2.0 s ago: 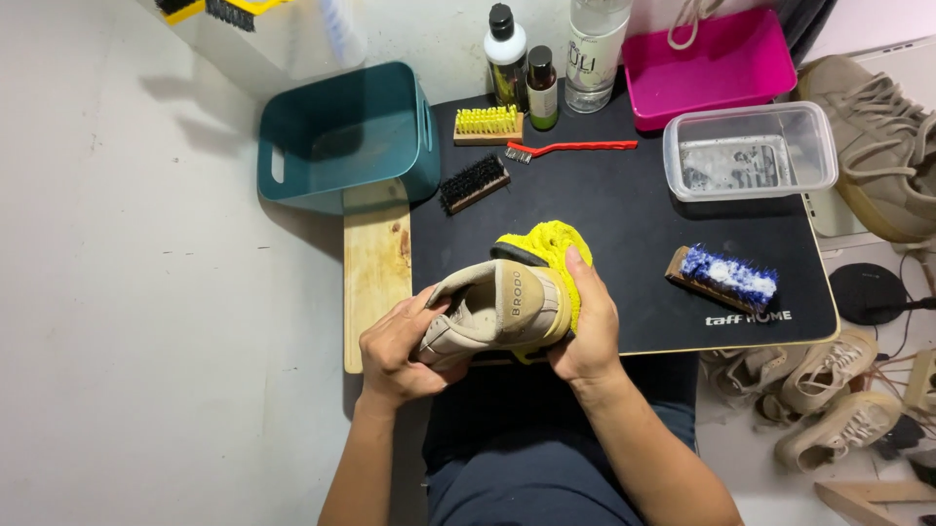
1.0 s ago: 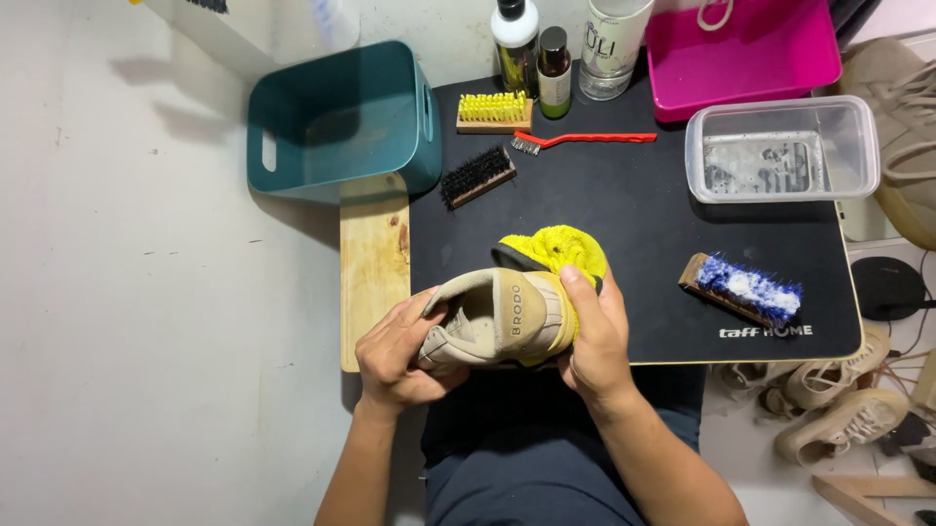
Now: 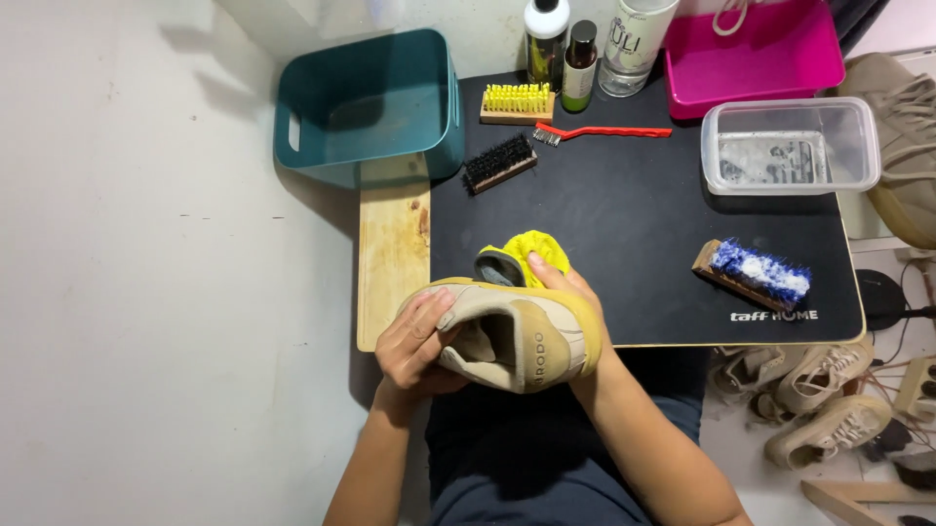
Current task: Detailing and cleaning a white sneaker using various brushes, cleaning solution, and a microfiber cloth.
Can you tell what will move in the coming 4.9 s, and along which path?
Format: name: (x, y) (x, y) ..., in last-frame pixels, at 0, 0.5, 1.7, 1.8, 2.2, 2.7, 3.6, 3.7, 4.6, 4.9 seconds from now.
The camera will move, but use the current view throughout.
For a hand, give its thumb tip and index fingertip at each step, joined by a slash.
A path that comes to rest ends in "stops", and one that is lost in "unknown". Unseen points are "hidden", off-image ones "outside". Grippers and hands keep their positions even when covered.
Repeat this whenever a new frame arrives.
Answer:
cream sneaker without laces: (505, 336) (453, 350) (441, 237) (440, 231) (464, 271) (479, 277) (515, 270) (526, 273) (521, 284) (523, 287)
yellow and grey microfiber cloth: (524, 260) (590, 314) (599, 297) (600, 298) (597, 299) (600, 301) (574, 323) (579, 303) (564, 213) (580, 233)
left hand: (484, 369)/(466, 328) (448, 379)/(396, 338) (430, 319)/(409, 260) (427, 311)/(410, 252) (433, 306)/(479, 254) (443, 298)/(497, 256) (498, 300)/(520, 269) (522, 310)/(525, 284) (526, 329)/(511, 309) (529, 328)/(515, 308)
right hand: (523, 254)/(526, 259) (621, 276)/(606, 258) (635, 261)/(614, 247) (634, 262)/(612, 249) (632, 265)/(611, 249) (636, 284)/(625, 249) (564, 326)/(556, 311) (572, 294)/(562, 295) (563, 221)/(544, 221) (575, 259)/(560, 259)

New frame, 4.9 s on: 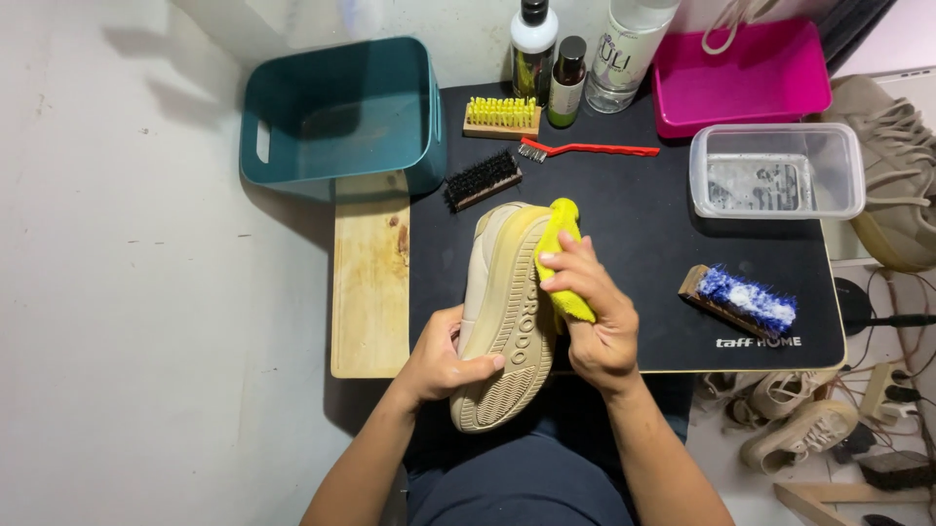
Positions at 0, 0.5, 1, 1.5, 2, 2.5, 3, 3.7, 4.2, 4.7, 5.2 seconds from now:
cream sneaker without laces: (505, 314) (522, 326) (514, 272) (495, 292) (497, 293) (494, 292) (480, 309) (476, 306) (483, 301) (550, 341) (579, 301)
yellow and grey microfiber cloth: (565, 260) (591, 327) (587, 325) (591, 338) (552, 384) (587, 380) (673, 391) (599, 198) stops
left hand: (512, 359)/(496, 336) (524, 371)/(510, 337) (480, 328)/(470, 275) (547, 372)/(532, 299) (525, 333)/(560, 270) (553, 348)/(539, 269) (485, 337)/(500, 331) (497, 340)/(506, 329) (488, 328)/(477, 331) (520, 367)/(501, 330) (568, 333)/(545, 253)
right hand: (559, 287)/(544, 288) (628, 323)/(615, 310) (642, 319)/(629, 299) (645, 333)/(621, 321) (570, 426)/(539, 407) (601, 398)/(585, 412) (727, 416)/(687, 407) (588, 270)/(591, 225) (534, 350)/(567, 259) (566, 367)/(577, 290) (609, 342)/(619, 270)

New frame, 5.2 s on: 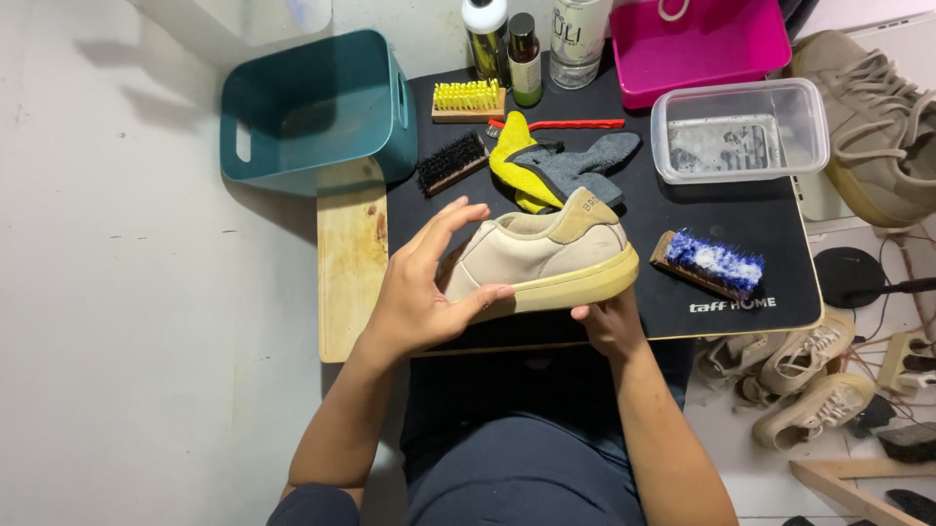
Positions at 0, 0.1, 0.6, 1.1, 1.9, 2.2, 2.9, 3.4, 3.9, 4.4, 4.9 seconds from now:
cream sneaker without laces: (529, 266) (524, 265) (504, 279) (491, 280) (501, 289) (524, 263) (504, 266) (498, 269) (497, 275) (495, 279) (488, 282)
yellow and grey microfiber cloth: (556, 167) (556, 167) (556, 167) (556, 167) (574, 171) (537, 280) (462, 310) (420, 312) (355, 284) (410, 227) (416, 226)
left hand: (509, 293)/(483, 216) (493, 315)/(462, 226) (440, 328)/(421, 277) (450, 327)/(420, 274) (546, 183)/(573, 162) (504, 320)/(546, 273) (449, 330)/(460, 330) (402, 346)/(412, 322) (327, 298)/(338, 289) (401, 244)/(377, 180) (395, 279)/(404, 273)
right hand: (568, 307)/(580, 238) (572, 302)/(582, 237) (581, 323)/(580, 229) (576, 272)/(582, 214) (578, 274)/(586, 223) (584, 273)/(582, 223) (575, 258)/(579, 218) stops

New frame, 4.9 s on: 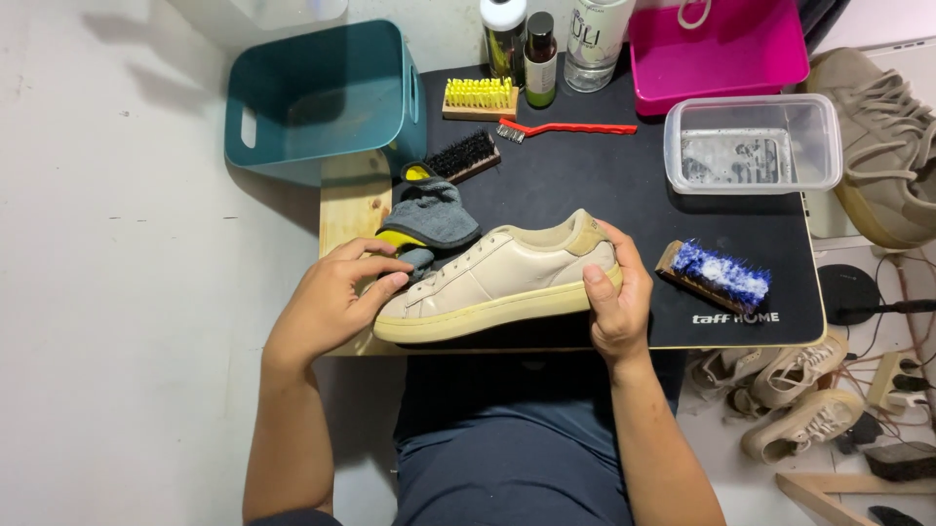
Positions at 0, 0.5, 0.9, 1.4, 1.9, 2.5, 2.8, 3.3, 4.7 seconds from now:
cream sneaker without laces: (497, 283) (501, 294) (527, 296) (521, 299) (533, 317) (545, 296) (539, 305) (526, 287) (525, 256)
wooden brush with blue bristles: (714, 276) (714, 276) (714, 276) (714, 276) (714, 276) (714, 276) (714, 276) (714, 276) (731, 149)
left hand: (403, 276)/(412, 269) (391, 244)/(398, 217) (572, 317)/(569, 276) (506, 277)/(527, 273) (530, 293)/(540, 287) (570, 345)/(544, 260) (565, 363)/(532, 278) (551, 354)/(513, 259) (547, 325)/(500, 229)
right hand: (592, 266)/(592, 224) (580, 286)/(592, 224) (576, 335)/(599, 229) (648, 340)/(604, 232) (618, 357)/(567, 256) (616, 289)/(572, 259) (605, 293)/(574, 261) (705, 316)/(753, 298) (727, 170)/(724, 141)

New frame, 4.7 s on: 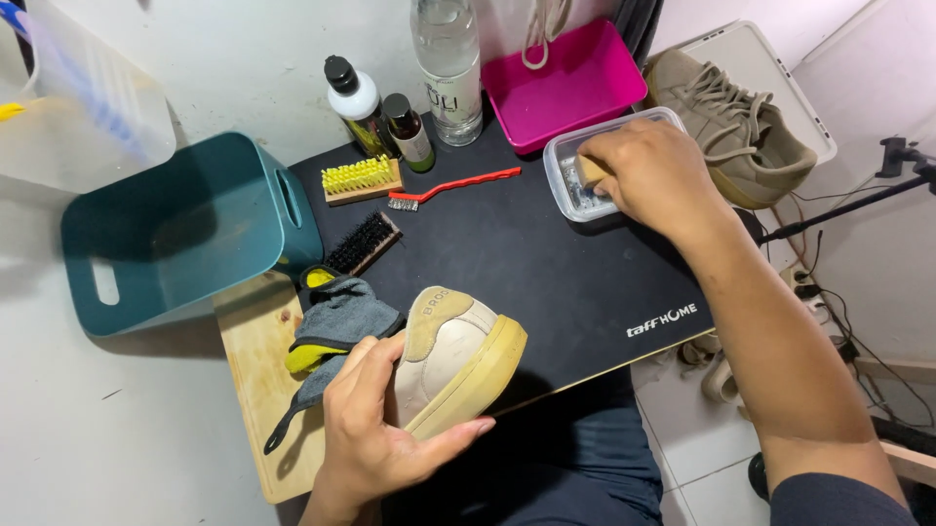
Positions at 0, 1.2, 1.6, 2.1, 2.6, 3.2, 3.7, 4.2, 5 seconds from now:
cream sneaker without laces: (446, 362) (440, 456) (402, 467) (442, 418) (454, 402) (492, 404) (511, 390) (512, 398) (508, 450)
wooden brush with blue bristles: (603, 168) (691, 126) (710, 132) (686, 137) (565, 411) (561, 478) (622, 372) (602, 412) (607, 416)
left hand: (491, 426)/(412, 343) (478, 521)/(387, 467) outside/(343, 483) (488, 476)/(386, 436) (497, 452)/(416, 393) (505, 444)/(453, 414) (528, 439)/(464, 414) (539, 452)/(473, 421) (537, 504)/(478, 450)
right hand: (605, 192)/(594, 169) (753, 89)/(699, 87) (764, 106)/(697, 86) (695, 132)/(693, 128) (571, 518)/(556, 426) outside (552, 469)/(572, 422) outside/(566, 479) (608, 488)/(584, 458)

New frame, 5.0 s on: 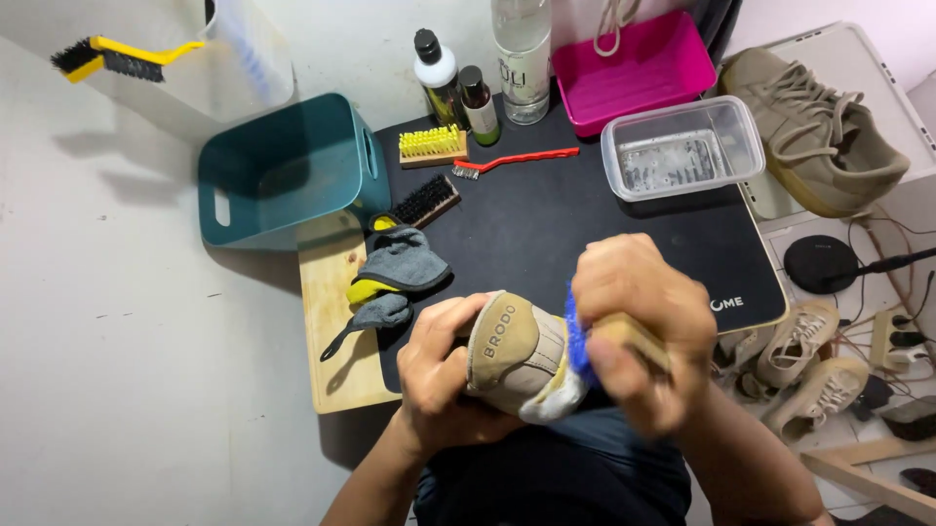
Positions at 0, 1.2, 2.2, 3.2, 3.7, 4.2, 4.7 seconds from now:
cream sneaker without laces: (519, 355) (492, 414) (491, 348) (426, 391) (397, 360) (410, 308) (414, 290)
wooden brush with blue bristles: (611, 339) (578, 408) (550, 298) (524, 368) (459, 400) (490, 247) (490, 224)
left hand: (536, 399)/(493, 354) (495, 447)/(465, 396) (516, 382)/(465, 346) (450, 422)/(411, 365) (442, 409)/(368, 325) (437, 343)/(404, 271) (431, 336)/(418, 254)
right hand: (589, 357)/(578, 349) (585, 471)/(557, 421) (573, 344)/(543, 322) (510, 398)/(502, 378) (454, 448)/(449, 391) (477, 244)/(479, 254) (472, 216)/(477, 246)

